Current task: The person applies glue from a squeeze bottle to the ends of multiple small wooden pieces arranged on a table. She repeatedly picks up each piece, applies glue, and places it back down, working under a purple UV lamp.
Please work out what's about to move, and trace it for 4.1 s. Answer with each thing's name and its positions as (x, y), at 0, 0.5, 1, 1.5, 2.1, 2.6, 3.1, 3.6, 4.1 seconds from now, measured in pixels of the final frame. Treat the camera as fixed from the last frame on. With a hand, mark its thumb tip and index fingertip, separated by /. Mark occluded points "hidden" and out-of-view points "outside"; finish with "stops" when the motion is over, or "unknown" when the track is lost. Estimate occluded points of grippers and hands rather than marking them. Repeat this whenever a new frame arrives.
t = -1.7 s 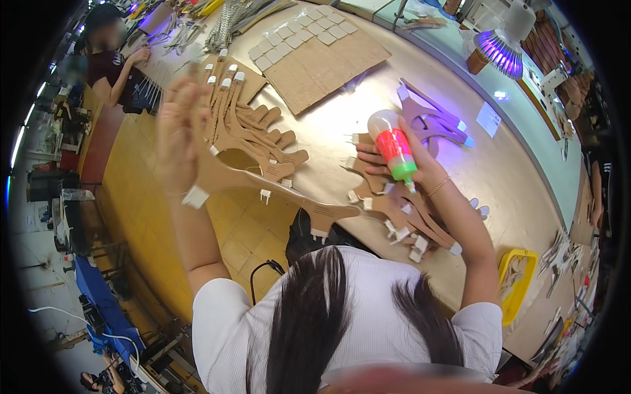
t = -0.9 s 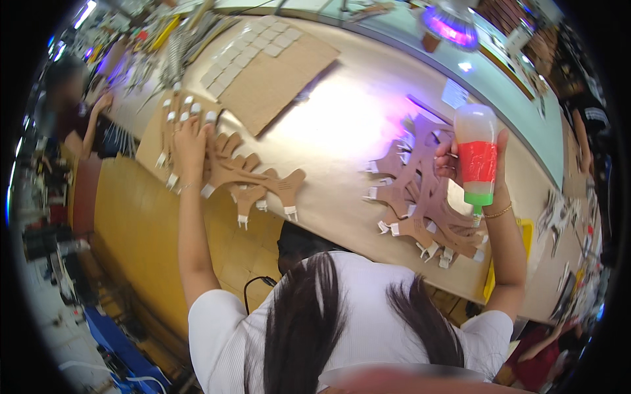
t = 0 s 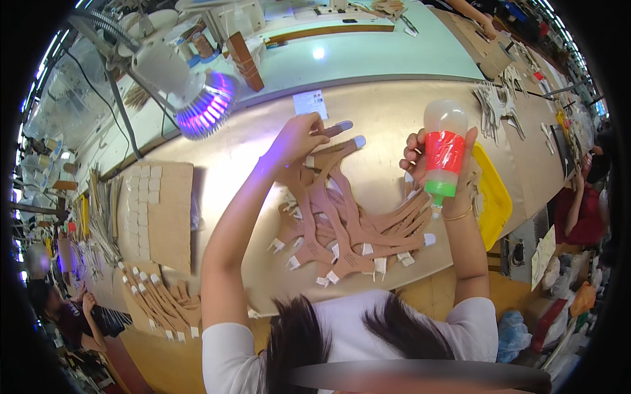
glue squeeze bottle with red label and green cap: (445, 152) (409, 121) (381, 107) (345, 88) (291, 87) (296, 86) stops
tan branched strap piece with white tips: (297, 185) (265, 221) (240, 213) (249, 204) (256, 200) (255, 198) (253, 201) stops
left hand: (326, 142)/(317, 133) (256, 194)/(257, 181) (243, 172)/(249, 162) (261, 152)/(259, 142) (274, 141)/(275, 136) stops
right hand: (480, 128)/(425, 140) (452, 94)/(380, 109) (418, 77)/(353, 103) (374, 77)/(335, 73) (276, 119)/(284, 77) (281, 115)/(287, 78) (287, 119)/(292, 79) stops

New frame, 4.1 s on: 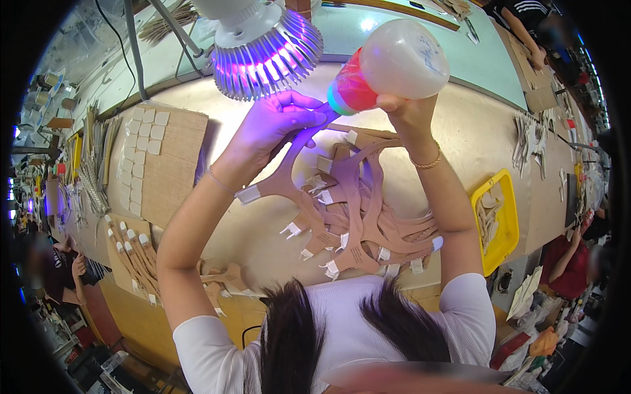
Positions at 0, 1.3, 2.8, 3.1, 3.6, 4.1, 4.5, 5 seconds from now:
glue squeeze bottle with red label and green cap: (387, 69) (398, 72) (405, 71) (432, 84) (374, 173) (402, 158) (440, 151) (484, 150)
tan branched strap piece with white tips: (279, 182) (277, 183) (273, 196) (259, 216) (180, 386) (191, 306) (197, 287) (182, 296)
left hand: (318, 112)/(318, 108) (312, 116)/(311, 108) (309, 124)/(308, 114) (287, 134)/(286, 120) (157, 319)/(124, 308) (153, 255)/(146, 248) (161, 248)/(153, 243) (382, 152)/(382, 129)
right hand: (371, 103)/(375, 50) (376, 106)/(385, 54) (384, 103)/(394, 52) (468, 96)/(429, 43) (403, 136)/(357, 170) (428, 128)/(379, 157) (474, 128)/(419, 145) (510, 137)/(465, 129)

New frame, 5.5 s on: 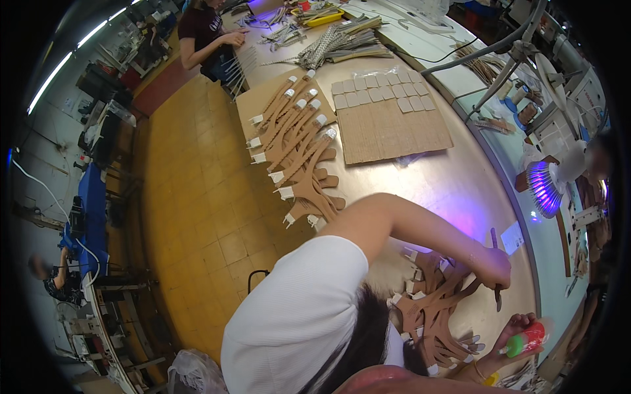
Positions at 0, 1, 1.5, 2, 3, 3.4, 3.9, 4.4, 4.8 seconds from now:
glue squeeze bottle with red label and green cap: (529, 339) (493, 283) (495, 291) (506, 301) (548, 241) (544, 237) (544, 243) stops
tan branched strap piece with white tips: (454, 298) (458, 285) (457, 247) (451, 227) (447, 227) (448, 227) stops
left hand: (489, 289)/(490, 287) (484, 254)/(498, 252) (478, 230)/(484, 231) (475, 220)/(483, 222) (489, 227)/(492, 218) (492, 229)/(494, 221) (497, 227)/(498, 219) stops
right hand: (541, 346)/(538, 317) (512, 279)/(492, 258) (514, 296)/(495, 279) (522, 310)/(508, 288) (537, 250)/(549, 232) (530, 240)/(541, 229) (531, 248)/(543, 234) (530, 253)/(546, 237) (535, 247)/(548, 236)

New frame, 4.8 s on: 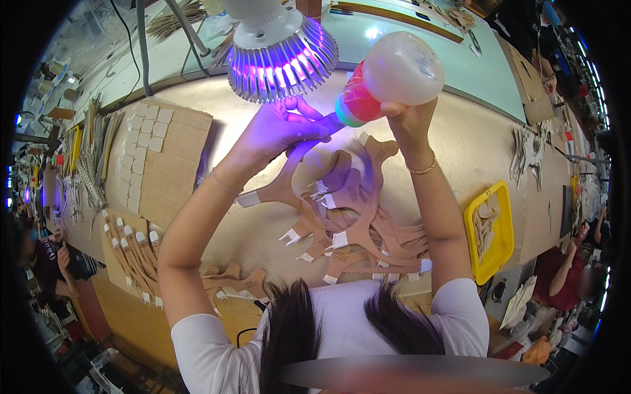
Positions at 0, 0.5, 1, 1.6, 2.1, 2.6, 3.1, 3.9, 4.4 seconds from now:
glue squeeze bottle with red label and green cap: (390, 80) (383, 78) (378, 78) (388, 80) (407, 75) (394, 82) (406, 81) (450, 158) (460, 170)
tan branched strap piece with white tips: (279, 189) (279, 189) (280, 188) (279, 187) (278, 188) (278, 188) (277, 188) (178, 365) (213, 275)
left hand: (321, 128)/(314, 117) (323, 132)/(315, 120) (324, 139)/(318, 127) (320, 130)/(313, 118) (318, 132)/(310, 123) (320, 133)/(312, 124) (320, 136)/(310, 123) (102, 347)/(74, 318) (178, 244)/(171, 238)
right hand: (372, 108)/(382, 62) (366, 110)/(370, 64) (356, 113)/(362, 64) (376, 112)/(379, 63) (406, 101)/(397, 58) (369, 114)/(382, 65) (395, 113)/(393, 65) (476, 142)/(427, 148) (489, 157)/(438, 158)

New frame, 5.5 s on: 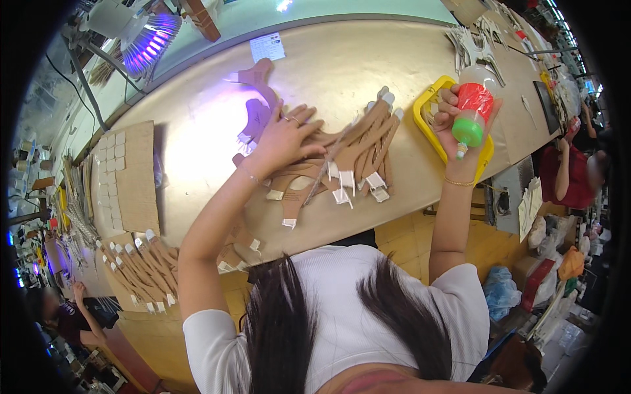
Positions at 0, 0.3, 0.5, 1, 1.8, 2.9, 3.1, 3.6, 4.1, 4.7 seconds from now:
glue squeeze bottle with red label and green cap: (474, 103) (450, 93) (447, 95) (422, 79) (345, 101) (385, 83) (384, 82) (374, 79) (375, 84) (376, 69)
tan branched strap piece with white tips: (330, 146) (323, 116) (327, 112) (293, 99) (110, 198) (214, 119) (174, 116) (165, 133) (183, 115) (213, 125)
left hand: (321, 153)/(320, 123) (312, 120)/(308, 109) (314, 118)/(310, 109) (297, 101)/(298, 81) (127, 206)/(113, 172) (239, 110)/(243, 96) (171, 124)/(173, 111) (142, 130)/(148, 120) (177, 116)/(189, 97) (231, 115)/(234, 106)
right hand: (503, 101)/(457, 88) (481, 87)/(431, 80) (479, 87)/(427, 80) (458, 67)/(402, 65) (367, 77)/(325, 91) (410, 66)/(368, 78) (408, 67)/(366, 78) (398, 62)/(356, 75) (398, 67)/(358, 80) (409, 53)/(356, 60)

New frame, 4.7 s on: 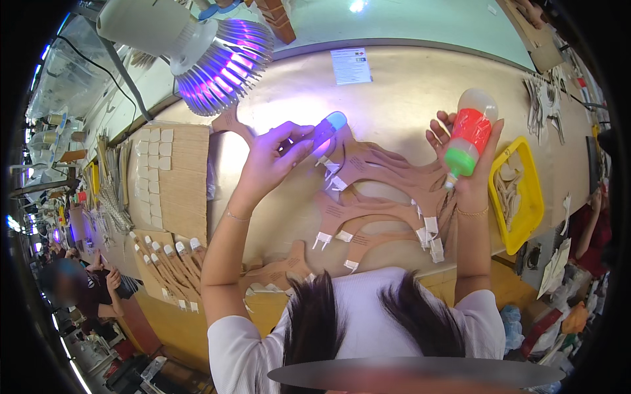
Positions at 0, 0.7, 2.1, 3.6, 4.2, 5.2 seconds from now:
glue squeeze bottle with red label and green cap: (470, 130) (361, 72) (380, 60) (387, 78) (373, 65) (380, 60)
left hand: (308, 146)/(311, 133) (322, 130)/(323, 123) (312, 117)/(318, 106) (312, 121)/(318, 113) stops
right hand: (505, 123)/(453, 114) (341, 110)/(348, 61) (379, 100)/(379, 43) (373, 121)/(391, 46) (361, 105)/(367, 46) (356, 96)/(373, 42)

